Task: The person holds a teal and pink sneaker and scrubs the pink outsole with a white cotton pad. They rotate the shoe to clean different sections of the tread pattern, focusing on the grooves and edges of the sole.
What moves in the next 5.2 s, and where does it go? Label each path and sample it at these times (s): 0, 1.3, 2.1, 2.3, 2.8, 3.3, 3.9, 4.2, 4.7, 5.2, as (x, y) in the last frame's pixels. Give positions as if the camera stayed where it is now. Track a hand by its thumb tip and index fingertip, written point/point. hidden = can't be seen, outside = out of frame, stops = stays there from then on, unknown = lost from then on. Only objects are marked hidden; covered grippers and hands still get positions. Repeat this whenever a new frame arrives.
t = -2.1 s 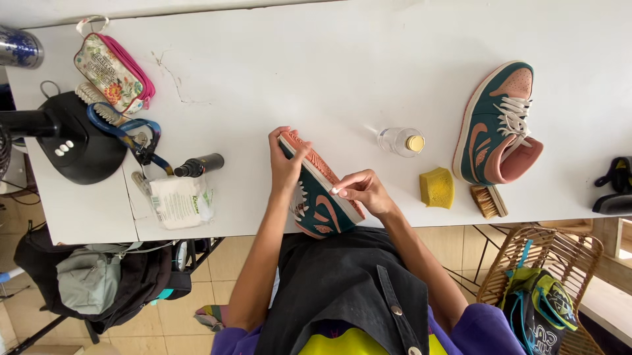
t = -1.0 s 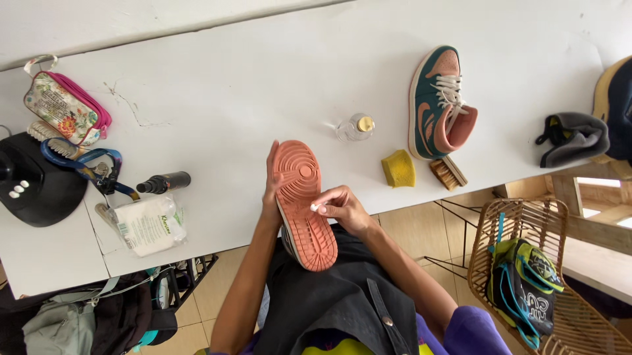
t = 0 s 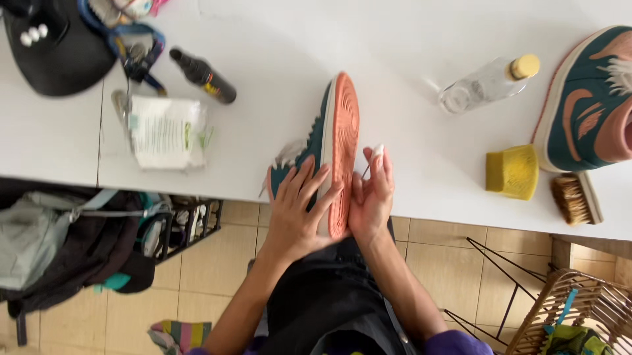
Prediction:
teal and pink sneaker: (331, 150) (308, 208) (311, 205) (315, 202) (318, 203) (315, 197) (309, 206) stops
white cotton pad: (378, 151) (313, 217) (308, 206) (321, 208) (321, 217) (314, 204) (324, 207) (316, 213) stops
left hand: (357, 231)/(345, 182) (298, 242)/(269, 198) (300, 237)/(270, 205) (306, 237)/(272, 201) (314, 240)/(276, 203) (307, 235)/(268, 203) (302, 250)/(273, 205) (298, 254)/(268, 206) (300, 251)/(270, 209) (298, 242)/(264, 203)
right hand: (381, 158)/(381, 145) (332, 217)/(320, 220) (336, 220)/(315, 211) (339, 225)/(323, 216) (335, 217)/(328, 220) (344, 217)/(323, 209) (345, 202)/(334, 200) (329, 212)/(321, 211) (336, 206)/(330, 217) (331, 212)/(319, 213)

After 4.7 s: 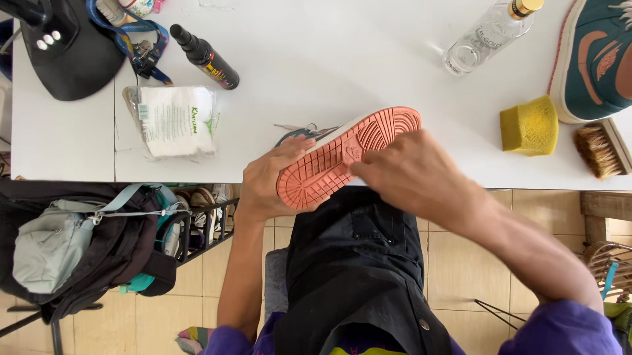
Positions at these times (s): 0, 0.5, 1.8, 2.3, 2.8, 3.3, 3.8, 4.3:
teal and pink sneaker: (346, 155) (346, 152) (344, 148) (342, 143) (346, 146) (346, 146) (345, 151) (339, 146)
white cotton pad: (354, 166) (356, 166) (340, 165) (335, 158) (340, 160) (339, 162) (338, 174) (330, 167)
left hand: (332, 204)/(307, 152) (331, 194)/(301, 145) (333, 190)/(306, 138) (328, 185)/(304, 134) (329, 185)/(308, 137) (330, 187)/(309, 140) (331, 191)/(311, 139) (327, 189)/(303, 138)
right hand: (379, 162)/(371, 174) (373, 169)/(359, 167) (358, 166)/(353, 170) (355, 161)/(345, 160) (373, 170)/(351, 165) (363, 165)/(351, 169) (354, 171)/(347, 176) (352, 168)/(333, 166)

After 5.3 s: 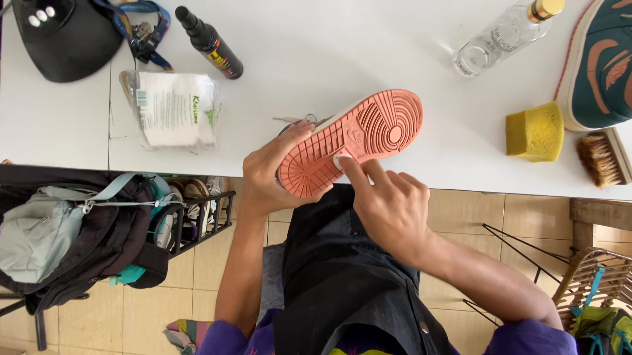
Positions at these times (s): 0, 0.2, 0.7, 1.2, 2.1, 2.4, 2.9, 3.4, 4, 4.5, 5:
white cotton pad: (339, 161) (344, 164) (343, 161) (335, 172) (331, 167) (340, 169) (335, 165) (349, 155) (341, 163) (354, 171) (341, 176)
right hand: (369, 175)/(346, 166) (374, 181)/(360, 176) (358, 164)/(350, 161) (362, 169)/(353, 178) (355, 173)/(339, 171) (367, 180)/(352, 173) (350, 166)/(343, 169) (365, 160)/(354, 156) (357, 167)/(348, 166) (377, 167)/(365, 174) (357, 178)/(346, 179)

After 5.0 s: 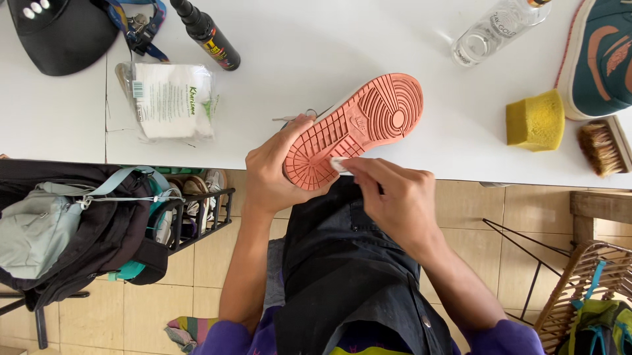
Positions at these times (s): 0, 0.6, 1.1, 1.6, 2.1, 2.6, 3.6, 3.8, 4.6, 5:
teal and pink sneaker: (352, 129) (349, 122) (354, 122) (352, 120) (349, 118) (341, 132) (343, 114) (346, 115) (327, 201) (326, 223)
white cotton pad: (340, 165) (334, 155) (337, 158) (338, 154) (334, 154) (349, 144) (339, 156) (345, 156) (370, 186) (332, 186)
left hand: (338, 172)/(312, 123) (339, 167)/(307, 119) (345, 166)/(312, 118) (344, 166)/(310, 119) (339, 165)/(308, 118) (327, 178)/(305, 127) (333, 158)/(309, 121) (339, 157)/(319, 125) (292, 221)/(307, 154) (293, 212)/(333, 165)
right hand: (356, 166)/(345, 168) (359, 162)/(341, 159) (350, 159)/(347, 163) (365, 160)/(348, 157) (350, 156)/(343, 156) (366, 151)/(353, 148) (360, 155)/(353, 163) (371, 164)/(360, 167) (379, 189)/(372, 181) (342, 187)/(334, 179)

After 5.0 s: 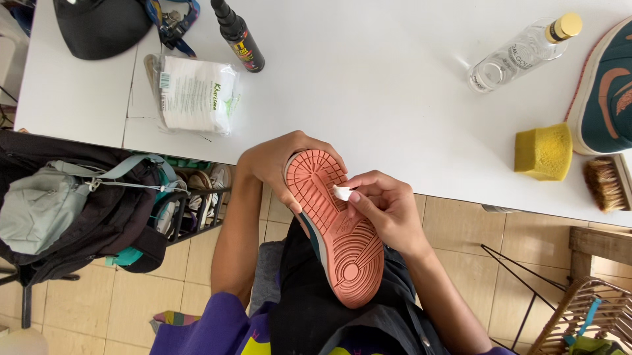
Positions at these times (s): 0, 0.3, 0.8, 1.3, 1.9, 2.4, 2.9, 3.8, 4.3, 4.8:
teal and pink sneaker: (334, 227) (329, 219) (336, 228) (330, 216) (342, 141) (349, 146) (362, 146) (369, 146) (362, 149) (359, 152)
white cotton pad: (342, 192) (347, 194) (344, 196) (330, 195) (323, 173) (332, 181) (348, 188) (364, 190) (358, 194) (359, 197)
left hand: (303, 213)/(346, 172) (297, 216)/(346, 166) (311, 238)/(346, 167) (322, 227)/(338, 158) (335, 171)/(294, 123) (345, 180)/(302, 144) (355, 179)/(321, 157) (363, 182)/(331, 158) (362, 181)/(330, 163) (360, 187)/(324, 167)
right hand: (351, 195)/(343, 186) (353, 193)/(348, 187) (352, 199)/(346, 194) (348, 196)/(334, 194) (342, 176)/(332, 178) (352, 185)/(339, 186) (364, 192)/(357, 196) (387, 196)/(371, 196) (374, 194)/(366, 195) (375, 199)/(369, 200)

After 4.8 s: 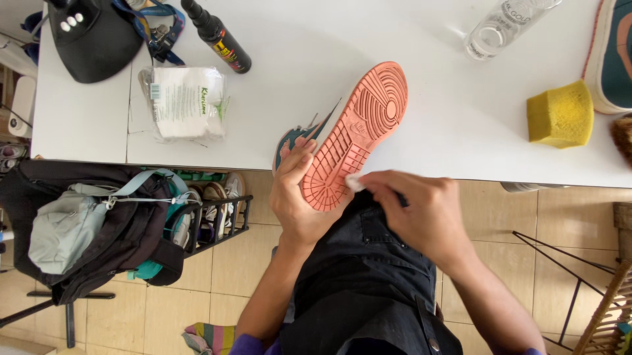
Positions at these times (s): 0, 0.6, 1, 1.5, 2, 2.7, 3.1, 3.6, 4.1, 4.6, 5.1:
white cotton pad: (354, 182) (372, 170) (355, 185) (349, 185) (344, 184) (347, 186) (341, 186) (348, 181) (344, 191) (342, 190) (349, 193)
right hand: (371, 183)/(364, 185) (391, 172)/(380, 171) (377, 183)/(365, 184) (364, 188)/(355, 188) (360, 185)/(349, 183) (367, 185)/(356, 190) (362, 189)/(346, 192) (372, 183)/(357, 184) (363, 190)/(354, 190) (358, 191)/(347, 193) (367, 196)/(358, 196)

